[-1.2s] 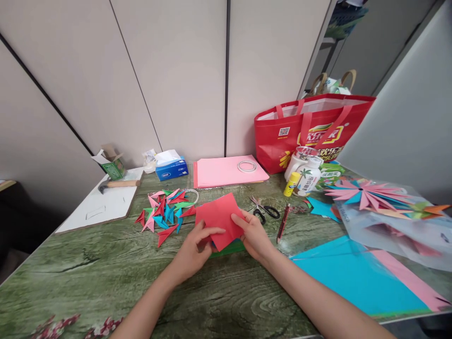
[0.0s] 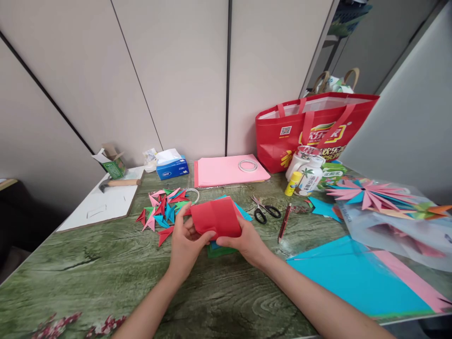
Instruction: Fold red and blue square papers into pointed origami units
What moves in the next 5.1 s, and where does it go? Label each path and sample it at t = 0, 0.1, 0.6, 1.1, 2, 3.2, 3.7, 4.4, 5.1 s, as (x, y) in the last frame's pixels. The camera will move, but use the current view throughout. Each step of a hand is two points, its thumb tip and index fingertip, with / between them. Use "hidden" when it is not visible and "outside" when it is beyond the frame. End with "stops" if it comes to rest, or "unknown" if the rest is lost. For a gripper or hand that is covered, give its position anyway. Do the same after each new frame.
left hand: (215, 230)/(191, 203) (216, 232)/(189, 203) (215, 231)/(214, 221) (215, 231)/(214, 223) (216, 233)/(214, 225) (210, 226)/(213, 222) (216, 231)/(218, 220) (208, 227)/(210, 215) (216, 234)/(216, 219)
right hand: (217, 242)/(217, 219) (215, 245)/(216, 224) (217, 238)/(219, 222) (216, 239)/(218, 224) (216, 239)/(219, 230) (216, 238)/(217, 229) (225, 225)/(223, 223) (216, 238)/(217, 233) (221, 228)/(229, 226)

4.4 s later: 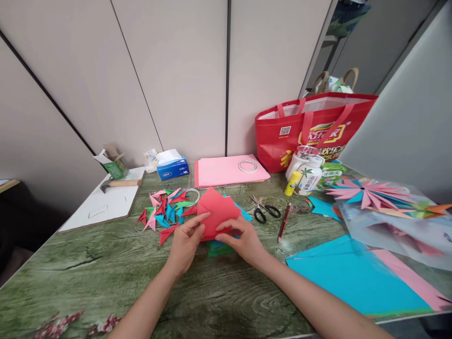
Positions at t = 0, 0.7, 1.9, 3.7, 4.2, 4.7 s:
red square paper: (215, 215) (216, 216) (216, 217) (223, 231) (218, 233) (216, 233)
left hand: (208, 226)/(210, 215) (216, 233)/(216, 219) (216, 234)/(215, 220) (213, 229)/(213, 219) (209, 226)/(207, 217) (209, 227)/(208, 216)
right hand: (216, 237)/(217, 232) (221, 227)/(229, 225) (220, 233)/(225, 225) unknown

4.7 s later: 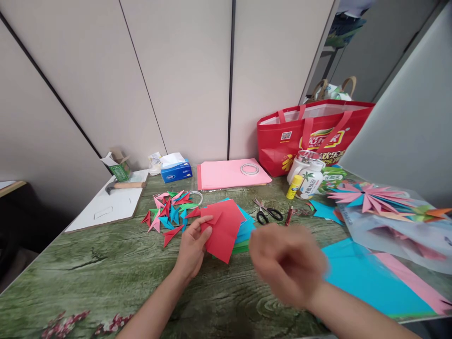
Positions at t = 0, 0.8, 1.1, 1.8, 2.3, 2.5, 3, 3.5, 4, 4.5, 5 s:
red square paper: (220, 234) (221, 227) (221, 227) (223, 226) (220, 226) stops
left hand: (214, 228)/(212, 217) (219, 231)/(217, 214) (220, 232)/(219, 215) (222, 235)/(222, 223) (218, 231)/(216, 215) (219, 231)/(214, 213) (217, 228)/(216, 212) (220, 232)/(217, 213) (218, 229)/(217, 212) (221, 232)/(217, 214) (223, 235)/(219, 216)

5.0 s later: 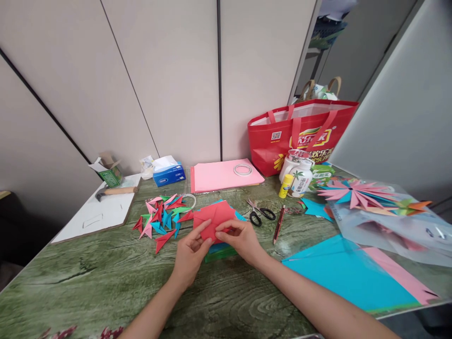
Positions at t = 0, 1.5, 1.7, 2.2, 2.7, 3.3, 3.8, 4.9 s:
red square paper: (212, 227) (209, 222) (207, 219) (211, 218) (208, 223) (206, 225) (207, 224) (212, 226)
left hand: (214, 239)/(210, 220) (208, 234)/(205, 214) (207, 232)/(203, 212) (201, 226)/(189, 205) (199, 226)/(196, 212) (202, 229)/(200, 215) (205, 231)/(203, 214) (215, 240)/(208, 217)
right hand: (216, 235)/(216, 232) (223, 229)/(222, 227) (228, 219)/(226, 218) (225, 223)/(224, 221) (222, 232)/(214, 228) (214, 247)/(216, 237) (215, 240)/(219, 235) (217, 233)/(223, 228)

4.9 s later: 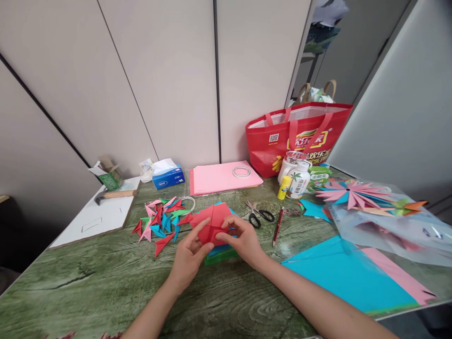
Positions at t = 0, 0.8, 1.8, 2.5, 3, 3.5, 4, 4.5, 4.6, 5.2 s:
red square paper: (211, 229) (213, 229) (214, 229) (210, 227) (211, 227) (210, 227) (209, 227) (210, 235) (212, 239) (215, 247)
left hand: (214, 243)/(207, 220) (216, 244)/(210, 219) (217, 245)/(212, 222) (211, 239)/(205, 220) (213, 242)/(212, 230) (212, 241)/(210, 229) (212, 242)/(210, 236) (205, 235)/(202, 221) (206, 235)/(206, 227) (212, 240)/(207, 222)
right hand: (216, 236)/(222, 231) (215, 236)/(227, 233) (216, 236)/(228, 232) (218, 235)/(221, 229) (215, 239)/(219, 231) (219, 236)/(220, 230) (222, 233)/(219, 231) (223, 231)/(220, 229) (224, 231)/(219, 230) (223, 234)/(218, 221)

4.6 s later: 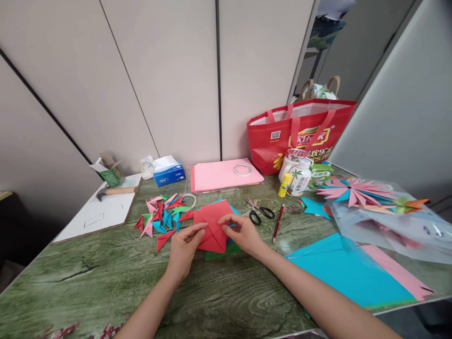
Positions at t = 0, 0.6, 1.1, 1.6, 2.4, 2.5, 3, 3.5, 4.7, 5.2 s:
red square paper: (213, 234) (215, 242) (211, 228) (210, 225) (213, 225) (213, 226) (216, 225) stops
left hand: (206, 231)/(207, 223) (213, 235)/(208, 218) (207, 229)/(212, 230) (205, 229)/(201, 210) (210, 233)/(213, 224) (211, 233)/(211, 227) (207, 232)/(205, 232) (209, 234)/(208, 235) (210, 234)/(203, 225) (208, 234)/(207, 234)
right hand: (224, 227)/(219, 226) (223, 230)/(219, 217) (224, 227)/(219, 223) (218, 238)/(212, 238) (218, 233)/(219, 234) (216, 235)/(218, 236) (217, 234)/(219, 234) (217, 241)/(214, 231) stops

